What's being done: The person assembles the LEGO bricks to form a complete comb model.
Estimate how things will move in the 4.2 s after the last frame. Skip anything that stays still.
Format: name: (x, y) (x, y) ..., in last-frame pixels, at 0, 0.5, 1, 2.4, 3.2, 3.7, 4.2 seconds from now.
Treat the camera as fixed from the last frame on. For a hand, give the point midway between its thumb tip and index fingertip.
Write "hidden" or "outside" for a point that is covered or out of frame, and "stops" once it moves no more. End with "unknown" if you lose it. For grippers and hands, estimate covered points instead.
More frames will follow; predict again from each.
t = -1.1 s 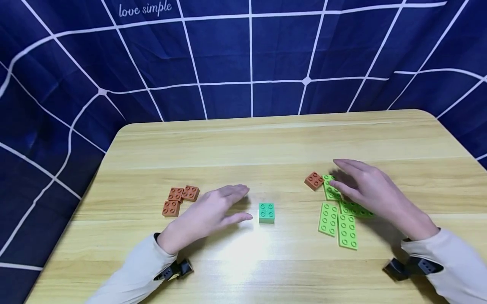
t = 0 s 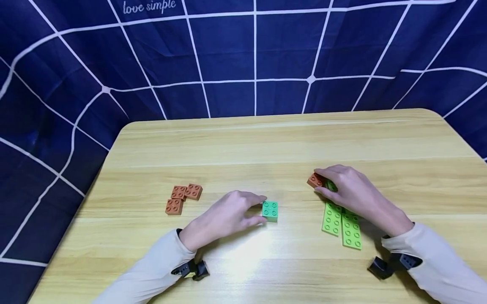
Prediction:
brown 2x2 brick: (315, 180) (313, 181) (306, 183) (283, 197) (274, 204) stops
right hand: (323, 180) (321, 179) (313, 182) (291, 198) (282, 207) stops

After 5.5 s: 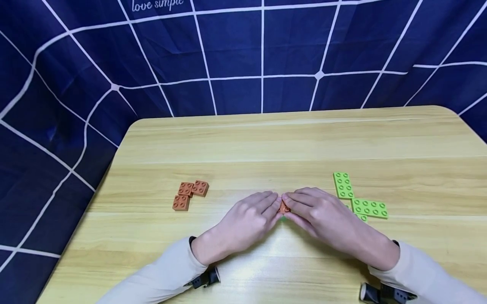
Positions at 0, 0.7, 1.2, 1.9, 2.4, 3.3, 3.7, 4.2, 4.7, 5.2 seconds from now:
lime green 2x4 plate: (370, 209) (370, 209) (370, 209) (370, 209) (373, 208) (348, 201) (330, 200) (318, 198) (305, 201) (294, 203)
right hand: (291, 209) (290, 208) (297, 207) (383, 208) (387, 210) (361, 200) (343, 199) (329, 198) (312, 202) (307, 206)

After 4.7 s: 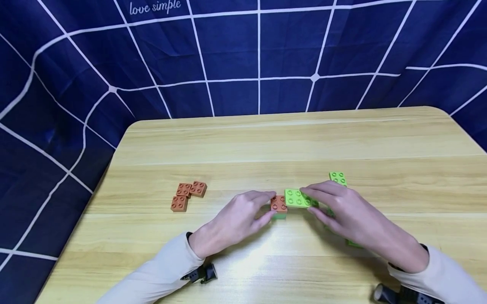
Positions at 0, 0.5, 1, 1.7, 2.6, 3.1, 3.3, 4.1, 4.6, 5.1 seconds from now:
lime green 2x4 plate: (301, 198) (292, 201) stops
right hand: (309, 200) (304, 204) (300, 205) (297, 201) stops

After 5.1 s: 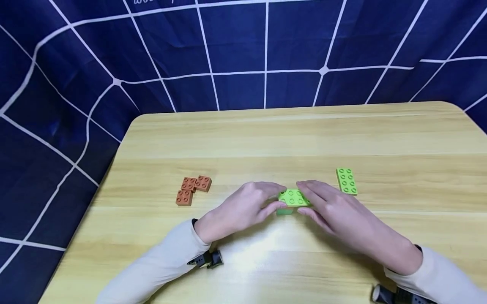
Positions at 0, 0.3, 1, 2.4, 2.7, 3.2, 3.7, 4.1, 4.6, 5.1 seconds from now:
brown 2x2 brick: (184, 198) (184, 198) (184, 198) (186, 200) (192, 199) (204, 197) (226, 195) (250, 197) (268, 202) (281, 203)
left hand: (295, 200) (292, 198) (197, 178) (195, 200) (201, 200) (213, 197) (234, 199) (255, 201) (274, 204) (287, 205)

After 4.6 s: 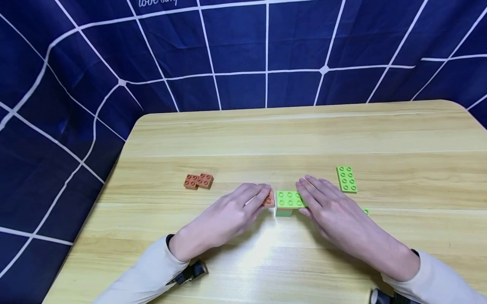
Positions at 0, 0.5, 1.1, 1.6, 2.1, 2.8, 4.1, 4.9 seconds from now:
brown 2x2 brick: (267, 198) (279, 199) (286, 199) (287, 198) (287, 197) (288, 194) (287, 193) (288, 188)
left hand: (273, 201) (285, 202) (293, 201) (296, 200) (294, 199) (293, 196) (291, 194) (293, 191)

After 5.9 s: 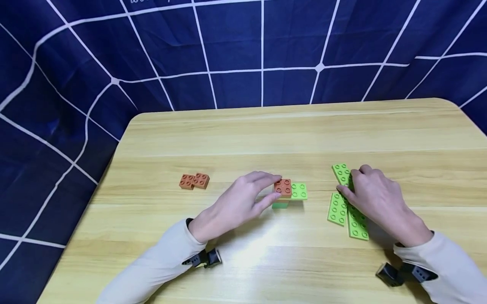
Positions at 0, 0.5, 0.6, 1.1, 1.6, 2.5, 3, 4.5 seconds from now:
lime green 2x4 plate: (344, 177) (345, 176) (344, 176) (340, 175) (337, 172) (331, 171) (327, 170) (320, 172)
right hand: (356, 185) (362, 186) (361, 185) (358, 179) (355, 177) (347, 174) (341, 171) (340, 176)

